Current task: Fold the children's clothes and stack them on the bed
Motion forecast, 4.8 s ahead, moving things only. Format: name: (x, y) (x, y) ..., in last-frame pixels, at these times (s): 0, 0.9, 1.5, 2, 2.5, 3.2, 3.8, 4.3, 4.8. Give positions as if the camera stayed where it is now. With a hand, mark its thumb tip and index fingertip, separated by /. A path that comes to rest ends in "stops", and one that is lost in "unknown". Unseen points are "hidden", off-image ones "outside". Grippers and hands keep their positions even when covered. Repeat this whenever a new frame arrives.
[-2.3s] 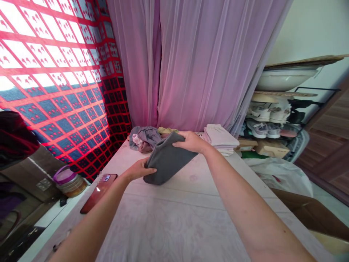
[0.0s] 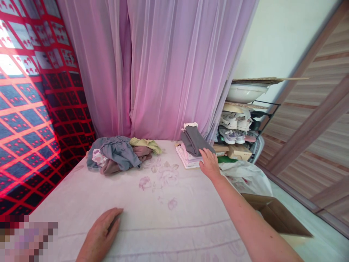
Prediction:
left hand: (118, 221)/(122, 213) (118, 220)/(121, 213) (118, 218)/(122, 211) (115, 220)/(122, 212) (114, 221)/(120, 213) (113, 222)/(121, 213) (106, 186)/(108, 177) (115, 177)/(118, 174) unknown
right hand: (202, 161)/(199, 150) (204, 161)/(200, 154) (189, 196)/(185, 187) (190, 207)/(183, 202) (190, 208)/(183, 204) (188, 207)/(183, 203) (180, 208)/(174, 206) stops

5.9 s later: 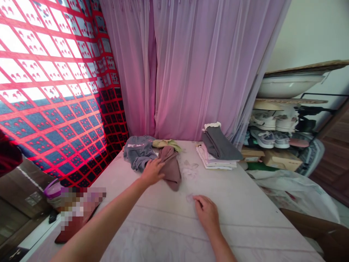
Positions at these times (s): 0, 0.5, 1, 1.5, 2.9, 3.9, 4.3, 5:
brown children's pants with flower decorations: (171, 167) (183, 182) (185, 191) (183, 189) (189, 188) (177, 193) (181, 178) (180, 184)
left hand: (161, 176)/(164, 164) (191, 182)/(191, 182) unknown
right hand: (198, 200)/(192, 199) (204, 195)/(200, 192) (203, 193)/(199, 191) (186, 169)/(188, 174) (247, 206)/(250, 210) (171, 170)/(174, 164) (218, 153)/(221, 152) (222, 197)/(221, 193)

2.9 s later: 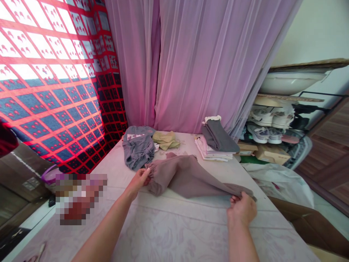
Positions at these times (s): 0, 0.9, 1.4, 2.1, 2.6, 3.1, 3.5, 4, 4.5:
brown children's pants with flower decorations: (187, 177) (174, 180) (177, 167) (179, 173) (179, 173) (187, 181) (183, 181) (178, 182) (179, 184)
right hand: (241, 192)/(243, 196) (171, 159)/(174, 154) (219, 144)/(222, 143) (218, 185)/(217, 181) (223, 191)/(219, 188) (232, 185)/(233, 187) (227, 177)/(227, 174) (221, 170)/(221, 171) (232, 176)/(235, 171)

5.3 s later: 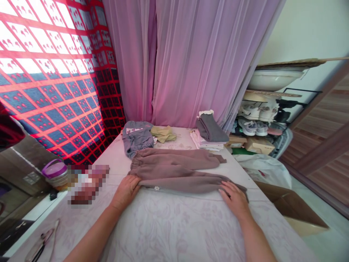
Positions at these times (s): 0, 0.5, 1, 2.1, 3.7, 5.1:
brown children's pants with flower decorations: (177, 171) (175, 171) (175, 170) (182, 169) (167, 160) (167, 173)
left hand: (140, 184)/(142, 183) (140, 186)/(139, 187) (140, 184)/(137, 186) (144, 168)/(141, 172) (132, 151)/(122, 149) (131, 177)/(127, 164)
right hand: (220, 190)/(218, 185) (230, 185)/(233, 187) (226, 187)/(227, 186) (237, 163)/(235, 159) (220, 159)/(221, 157) (225, 177)/(228, 175)

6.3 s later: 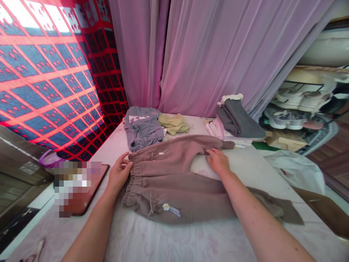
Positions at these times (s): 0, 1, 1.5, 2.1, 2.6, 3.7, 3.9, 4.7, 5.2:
brown children's pants with flower decorations: (179, 178) (177, 179) (183, 183) (182, 180) (185, 181) (186, 193) (187, 192) stops
left hand: (133, 162)/(130, 153) (135, 160)/(134, 160) (132, 155)/(134, 154) (141, 166)/(133, 153) (130, 199)/(125, 196) (133, 202)/(128, 184) (131, 204)/(128, 181) (174, 212)/(176, 196) (173, 212)/(175, 198)

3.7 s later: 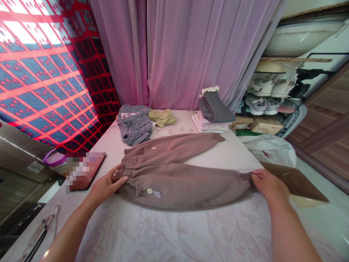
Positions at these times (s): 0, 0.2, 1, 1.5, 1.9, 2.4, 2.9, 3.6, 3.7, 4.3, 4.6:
left hand: (126, 176)/(123, 166) (125, 178)/(123, 164) (159, 183)/(162, 172) (158, 183)/(162, 174) (152, 173)/(155, 177) (132, 154)/(127, 146) (127, 148)/(128, 148) (144, 156)/(145, 152) (146, 159)/(146, 152) (144, 155)/(146, 155) (139, 145)/(139, 145)
right hand: (254, 174)/(252, 173) (257, 175)/(256, 171) (180, 194)/(178, 196) (208, 163)/(206, 175) (198, 163)/(197, 159) (182, 149)/(179, 147) (192, 137)/(191, 139) (210, 135)/(215, 134) (209, 138)/(217, 137) (224, 142)/(224, 141) (209, 139)/(207, 138)

